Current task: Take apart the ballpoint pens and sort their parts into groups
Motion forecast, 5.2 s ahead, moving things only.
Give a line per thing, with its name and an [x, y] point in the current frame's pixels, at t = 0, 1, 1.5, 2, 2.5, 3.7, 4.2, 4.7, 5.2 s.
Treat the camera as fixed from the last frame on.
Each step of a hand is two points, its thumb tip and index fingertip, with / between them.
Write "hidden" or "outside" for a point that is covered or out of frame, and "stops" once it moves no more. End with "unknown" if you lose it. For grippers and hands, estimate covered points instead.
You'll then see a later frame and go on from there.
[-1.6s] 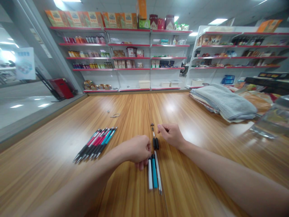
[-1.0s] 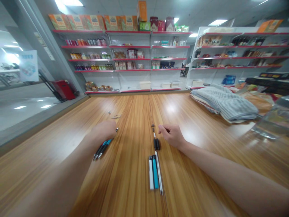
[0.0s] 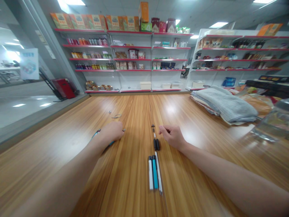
teal ballpoint pen barrel: [112, 143] [144, 119] [148, 127] [149, 128] [148, 131] hidden hidden hidden hidden
black pen grip: [106, 150] [155, 125] [159, 127] [158, 128] [155, 131] [155, 134] [154, 134] hidden hidden
left hand: [121, 132]/[119, 132] [140, 116]/[138, 113] [145, 126]/[143, 130] [146, 128]/[143, 133] [152, 135]/[152, 133] [153, 136]/[153, 135] [154, 136]/[154, 135] [154, 138]/[154, 136] [150, 133]/[150, 134]
right hand: [161, 128]/[161, 136] [159, 130]/[159, 135] [164, 124]/[168, 135] [162, 126]/[165, 136] [159, 131]/[161, 138] [159, 131]/[165, 139] [158, 133]/[164, 140] [157, 134]/[163, 141] [161, 128]/[161, 131]

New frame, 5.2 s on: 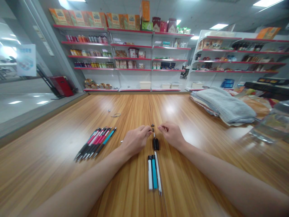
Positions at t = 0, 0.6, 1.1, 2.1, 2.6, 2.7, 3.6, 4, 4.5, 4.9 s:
left hand: [150, 133]/[150, 133] [146, 128]/[144, 130] stops
right hand: [161, 127]/[160, 131] [159, 121]/[157, 121] [163, 121]/[158, 120] [159, 124]/[157, 123] [158, 125]/[154, 124] [158, 125]/[155, 125] [158, 125]/[153, 120] [157, 125]/[153, 120] [157, 125]/[153, 121] [156, 125]/[153, 125]

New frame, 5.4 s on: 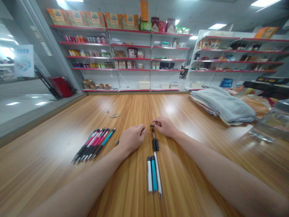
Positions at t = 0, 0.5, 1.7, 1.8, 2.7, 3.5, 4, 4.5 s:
black pen grip: hidden hidden [154, 131] [154, 132] [155, 134] [158, 131] [165, 128] [162, 138]
left hand: [146, 130]/[144, 132] [146, 130]/[144, 132] [151, 134]/[148, 136] [151, 134]/[147, 137] [152, 136]/[150, 136] [152, 135]/[144, 140] [150, 133]/[141, 140] [149, 134]/[141, 141]
right hand: [156, 125]/[152, 123] [157, 125]/[152, 125] [158, 131]/[158, 132] [158, 131]/[157, 131] [159, 132]/[155, 127] [161, 129]/[158, 131] [161, 129]/[161, 130] [160, 131]/[161, 136]

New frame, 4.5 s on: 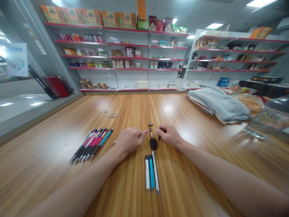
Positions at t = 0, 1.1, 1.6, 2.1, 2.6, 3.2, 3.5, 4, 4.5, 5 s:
black pen grip: [160, 137] [159, 144] stops
left hand: [147, 133]/[139, 140] [147, 133]/[139, 140] [147, 133]/[139, 139] [147, 133]/[140, 139] [149, 136]/[143, 141] [145, 133]/[140, 139] [143, 132]/[140, 137] [146, 135]/[149, 133] stops
right hand: [157, 130]/[159, 135] [159, 136]/[159, 138] [158, 136]/[157, 138] [157, 135]/[154, 130] [154, 134]/[153, 135] [158, 128]/[158, 129] [156, 126]/[158, 128] [154, 129]/[155, 130] stops

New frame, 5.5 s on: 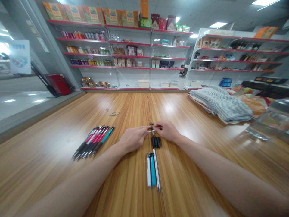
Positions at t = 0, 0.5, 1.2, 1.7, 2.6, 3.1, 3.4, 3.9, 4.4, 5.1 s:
white ink refill: [151, 131] [151, 131] [151, 129] [152, 126] [162, 151] [167, 179] [167, 177] [163, 176] [159, 171] [159, 171]
left hand: [147, 134]/[151, 130] [147, 133]/[151, 131] [148, 132]/[148, 134] [147, 130]/[146, 134] [149, 137]/[151, 133] [149, 135]/[152, 130] [149, 135]/[152, 129] [149, 135]/[152, 130] [148, 136]/[152, 132] [148, 135]/[152, 132]
right hand: [155, 129]/[154, 129] [155, 129]/[154, 129] [155, 130]/[153, 129] [157, 124]/[158, 126] [155, 150]/[150, 148] [170, 179]/[165, 171] [167, 177]/[180, 176] [163, 176]/[178, 177] [158, 170]/[176, 175] [158, 169]/[174, 174]

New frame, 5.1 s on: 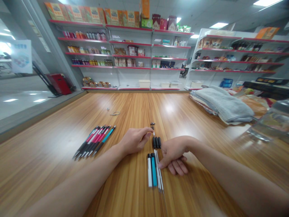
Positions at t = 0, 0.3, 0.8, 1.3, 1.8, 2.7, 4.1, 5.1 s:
teal ballpoint pen barrel: hidden hidden hidden hidden hidden [148, 125] [155, 124] [158, 125]
left hand: [149, 136]/[153, 133] [149, 136]/[153, 132] [149, 136]/[152, 132] [148, 135]/[152, 132] [144, 129]/[148, 128] [142, 121]/[145, 123] [150, 130]/[150, 129] [148, 132]/[148, 133]
right hand: [159, 170]/[176, 175] [158, 169]/[175, 175] [159, 169]/[175, 175] [161, 157]/[175, 157] [163, 119]/[169, 126] [162, 119]/[163, 126] [161, 121]/[159, 121] [164, 118]/[163, 121]

